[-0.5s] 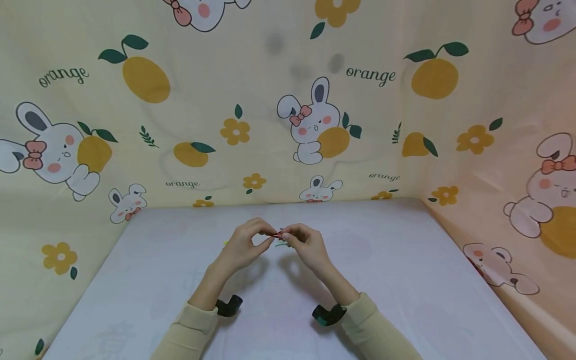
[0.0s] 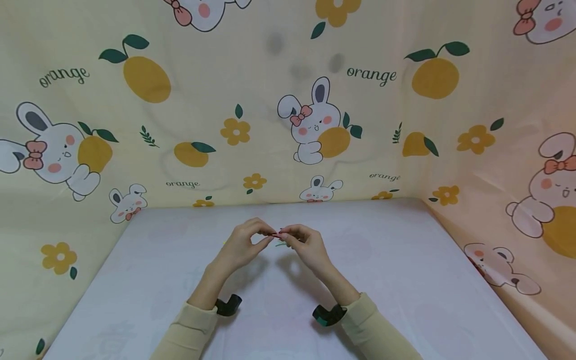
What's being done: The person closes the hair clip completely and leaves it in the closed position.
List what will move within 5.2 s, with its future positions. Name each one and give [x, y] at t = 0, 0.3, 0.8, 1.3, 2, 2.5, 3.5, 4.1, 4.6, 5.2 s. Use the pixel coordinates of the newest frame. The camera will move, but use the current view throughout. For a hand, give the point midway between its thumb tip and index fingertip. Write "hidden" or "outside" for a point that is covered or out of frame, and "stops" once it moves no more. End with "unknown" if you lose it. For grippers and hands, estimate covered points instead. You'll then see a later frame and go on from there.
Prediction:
red snap hair clip: [277, 236] [277, 235] [272, 235] [263, 237] [250, 241] [242, 247] [231, 253] stops
left hand: [280, 237] [278, 236] [273, 237] [265, 239] [251, 243] [242, 248] [230, 254] stops
right hand: [286, 234] [284, 235] [280, 235] [272, 238] [258, 242] [251, 248] [239, 254] stops

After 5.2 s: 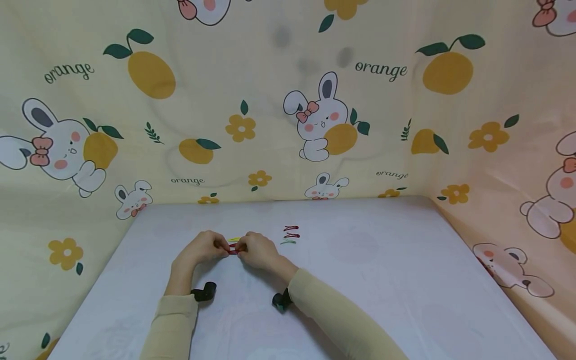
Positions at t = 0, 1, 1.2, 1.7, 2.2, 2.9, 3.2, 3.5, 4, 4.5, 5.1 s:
green snap hair clip: [288, 242] [288, 242] [288, 242] [288, 242] [288, 242] [288, 242] [286, 241] [285, 240] [286, 235] [285, 232] [281, 225]
left hand: [233, 254] [237, 239] [241, 230] [256, 226] [268, 229] [277, 231] [280, 230] [284, 231] [290, 234] [289, 232] [282, 226]
right hand: [243, 253] [244, 246] [249, 240] [270, 230] [289, 230] [294, 240] [294, 240] [295, 239] [296, 234] [294, 231] [292, 225]

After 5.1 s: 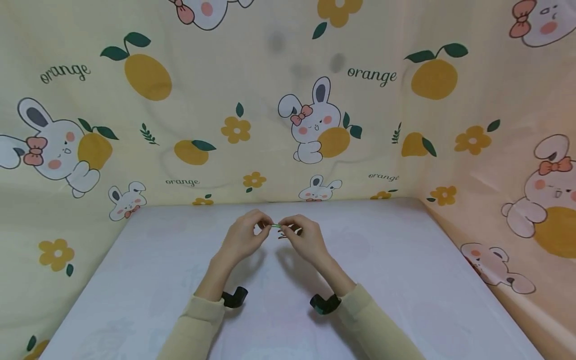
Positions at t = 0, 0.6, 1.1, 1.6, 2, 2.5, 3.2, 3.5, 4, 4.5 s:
right hand: [287, 225] [287, 225] [287, 229] [286, 233] stops

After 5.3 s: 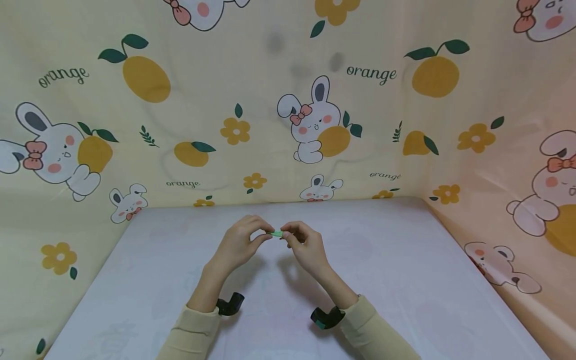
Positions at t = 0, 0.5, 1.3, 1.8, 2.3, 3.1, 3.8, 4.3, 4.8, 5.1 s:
green snap hair clip: [277, 234] [276, 232] [274, 232] [266, 232] [255, 236] [243, 245] [234, 255] [230, 260] stops
left hand: [278, 235] [275, 232] [273, 232] [264, 232] [254, 236] [239, 245] [231, 255] [228, 260] stops
right hand: [288, 232] [285, 232] [282, 233] [273, 233] [263, 237] [248, 245] [243, 257] [241, 261] stops

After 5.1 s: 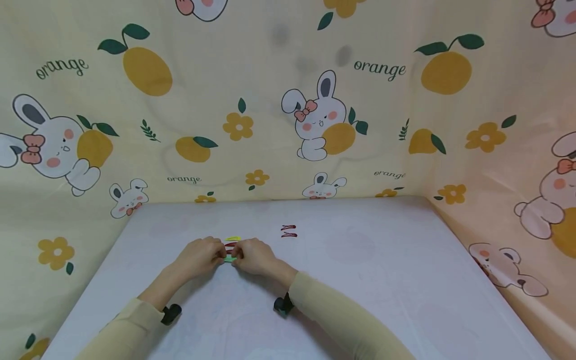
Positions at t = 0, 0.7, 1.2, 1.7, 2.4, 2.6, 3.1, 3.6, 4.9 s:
left hand: [228, 260] [229, 260] [229, 261] [229, 262] [233, 253] [240, 248] [264, 231] [283, 221] [287, 226]
right hand: [239, 261] [241, 260] [241, 261] [240, 258] [253, 244] [261, 237] [287, 223] [302, 222] [300, 233]

